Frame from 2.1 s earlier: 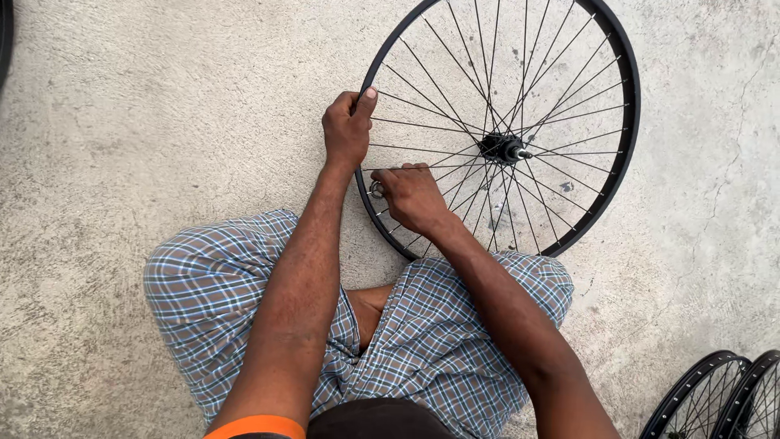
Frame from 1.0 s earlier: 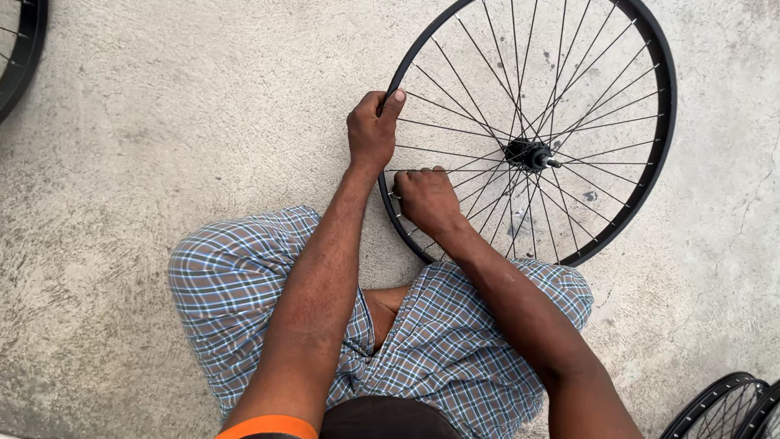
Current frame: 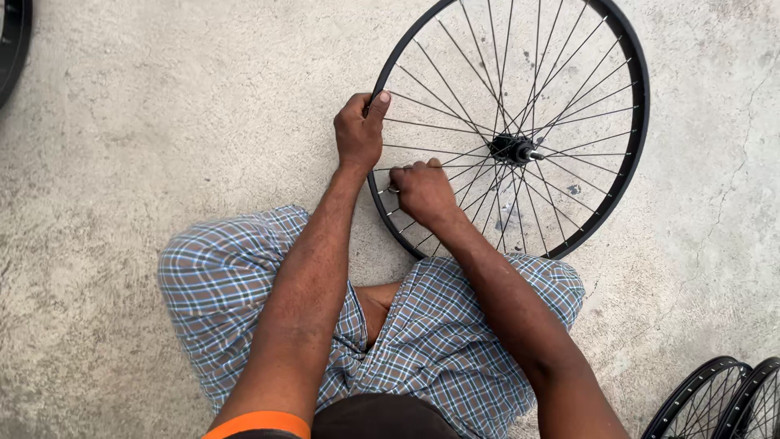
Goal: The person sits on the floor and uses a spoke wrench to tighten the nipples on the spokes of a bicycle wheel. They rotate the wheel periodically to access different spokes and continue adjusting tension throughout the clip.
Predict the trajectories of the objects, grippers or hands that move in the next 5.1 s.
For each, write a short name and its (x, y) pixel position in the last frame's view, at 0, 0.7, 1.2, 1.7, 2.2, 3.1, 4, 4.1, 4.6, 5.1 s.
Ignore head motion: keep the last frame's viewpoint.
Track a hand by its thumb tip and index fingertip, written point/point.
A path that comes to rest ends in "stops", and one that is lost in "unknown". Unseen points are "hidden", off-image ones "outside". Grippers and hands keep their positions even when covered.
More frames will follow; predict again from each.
round silver spoke wrench: (394, 187) (397, 214) (413, 199) (390, 212) (392, 208) stops
right hand: (398, 186)/(396, 184) (403, 226)/(397, 216) (413, 214)/(416, 205) (388, 211)/(386, 202) (398, 216)/(395, 200) (397, 217)/(395, 194) (390, 197)/(393, 195) (390, 204)/(391, 195) (393, 216)/(394, 210) (394, 209)/(392, 195)

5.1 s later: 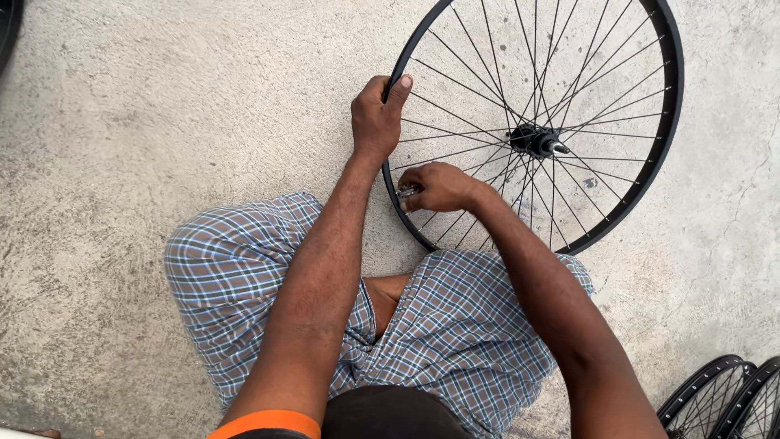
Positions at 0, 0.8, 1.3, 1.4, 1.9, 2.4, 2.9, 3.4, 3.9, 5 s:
round silver spoke wrench: (407, 191) (434, 180) (403, 185) (402, 187) (403, 188) (403, 190) (411, 178) (406, 187) stops
left hand: (410, 73)/(402, 95) (400, 91)/(393, 111) (405, 67)/(399, 91) (405, 65)/(397, 90) (406, 68)/(397, 95) (406, 68)/(397, 97) (403, 86)/(397, 110) (405, 78)/(398, 107) stops
right hand: (407, 198)/(405, 183) (430, 192)/(437, 185) (403, 188)/(398, 182) (407, 190)/(401, 184) (405, 187)/(410, 182) (407, 188)/(405, 184) (415, 187)/(414, 180) (405, 197)/(408, 191) (406, 200)/(406, 183) (413, 200)/(412, 184)

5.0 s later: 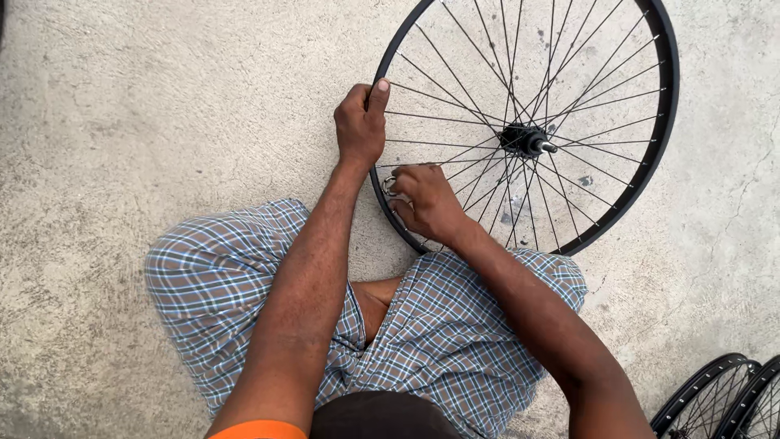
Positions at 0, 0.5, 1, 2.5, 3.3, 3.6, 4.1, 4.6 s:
round silver spoke wrench: (391, 187) (393, 187) (405, 182) (400, 200) (403, 201) (411, 187) (392, 192) (392, 194)
left hand: (385, 80)/(380, 108) (387, 81)/(383, 106) (390, 78)/(384, 97) (382, 83)/(380, 103) (391, 74)/(385, 97) (380, 92)/(380, 112) (362, 78)/(382, 94) (359, 78)/(380, 100)
right hand: (399, 202)/(397, 186) (399, 201)/(394, 181) (403, 195)/(408, 187) (402, 211)/(400, 189) (406, 205)/(409, 200) (415, 191)/(414, 189) (392, 202)/(390, 185) (396, 195)/(396, 186)

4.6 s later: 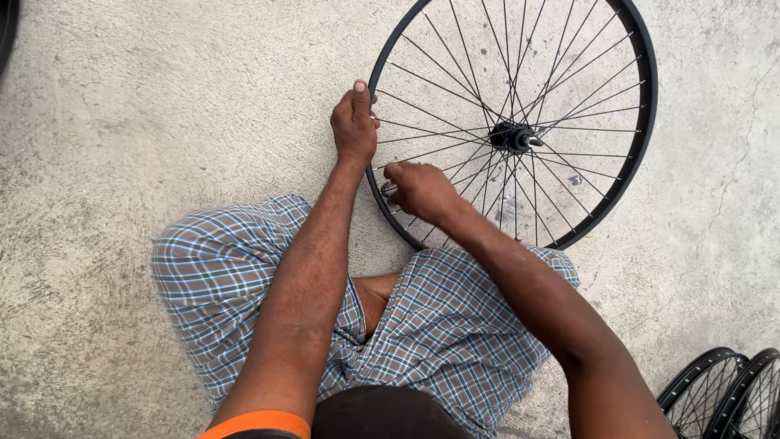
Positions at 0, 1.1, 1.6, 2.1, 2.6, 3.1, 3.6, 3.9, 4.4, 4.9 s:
round silver spoke wrench: (390, 190) (392, 187) (388, 164) (381, 164) (387, 165) (383, 168) (386, 157) (395, 166) (384, 167) (382, 166)
left hand: (360, 76)/(379, 99) (366, 69)/(383, 97) (364, 69)/(384, 96) (367, 70)/(382, 101) (371, 71)/(380, 106) (364, 70)/(377, 105) (377, 84)/(382, 112) (377, 94)/(376, 127) (382, 75)/(382, 107) (381, 80)/(381, 109)
right hand: (394, 191)/(394, 182) (398, 187)/(396, 177) (388, 160)/(387, 157) (381, 175)/(387, 167) (389, 177)/(388, 164) (386, 165)/(388, 154) (385, 170)/(391, 161) (397, 176)/(398, 171) (384, 168)/(380, 157) (393, 170)/(391, 163)

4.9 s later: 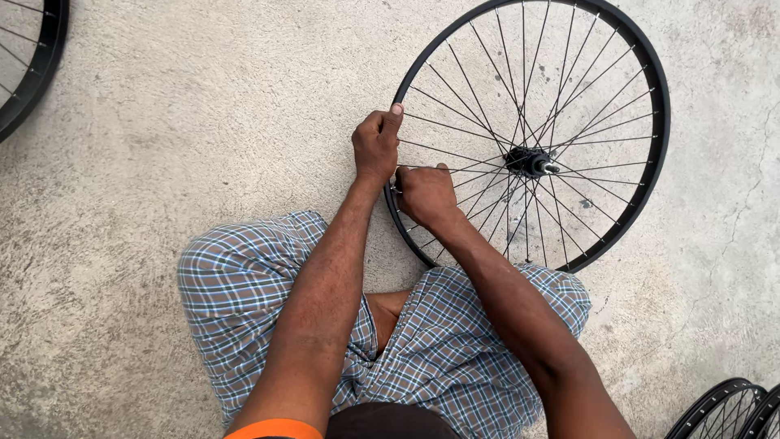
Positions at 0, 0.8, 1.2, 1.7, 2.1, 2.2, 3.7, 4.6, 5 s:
round silver spoke wrench: (397, 185) (401, 186) (401, 194) (411, 201) (403, 203) (400, 200) (398, 199) (404, 213) (404, 213)
left hand: (400, 104)/(398, 131) (401, 105)/(399, 131) (403, 79)/(400, 111) (386, 105)/(395, 129) (374, 97)/(394, 122) (373, 97)/(394, 122) (375, 89)/(391, 121) (389, 108)/(396, 134) (388, 107)/(395, 133)
right hand: (408, 190)/(406, 183) (410, 198)/(404, 181) (404, 203)/(403, 196) (420, 201)/(415, 199) (402, 213)/(403, 204) (402, 210)/(409, 203) (400, 212)/(401, 210) (413, 216)/(404, 205) (411, 223)/(408, 217)

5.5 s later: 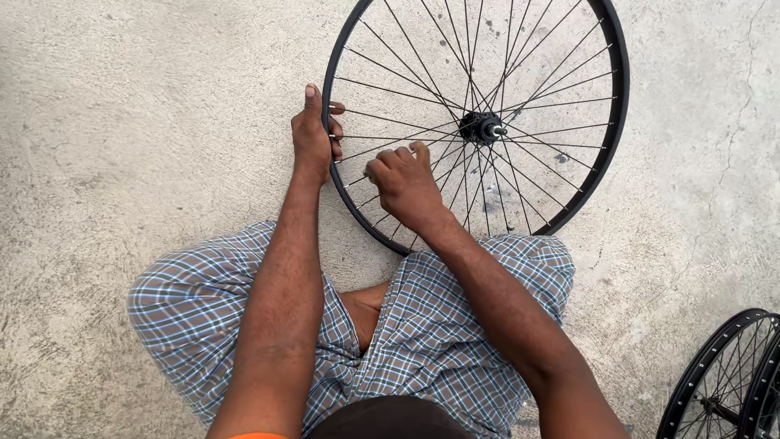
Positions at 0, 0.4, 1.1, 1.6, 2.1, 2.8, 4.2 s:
round silver spoke wrench: (369, 172) (351, 181) (351, 174) (356, 153) (345, 160) (344, 160) (357, 184)
left hand: (307, 87)/(342, 111) (308, 87)/(336, 107) (308, 82)/(342, 105) (309, 85)/(334, 102) (306, 84)/(331, 102) (306, 85)/(327, 105) (325, 104)/(340, 129)
right hand: (373, 178)/(370, 174) (356, 188)/(352, 177) (352, 183)/(355, 175) (377, 168)/(361, 154) (347, 154)/(343, 147) (348, 166)/(351, 156) (363, 196)/(360, 189)

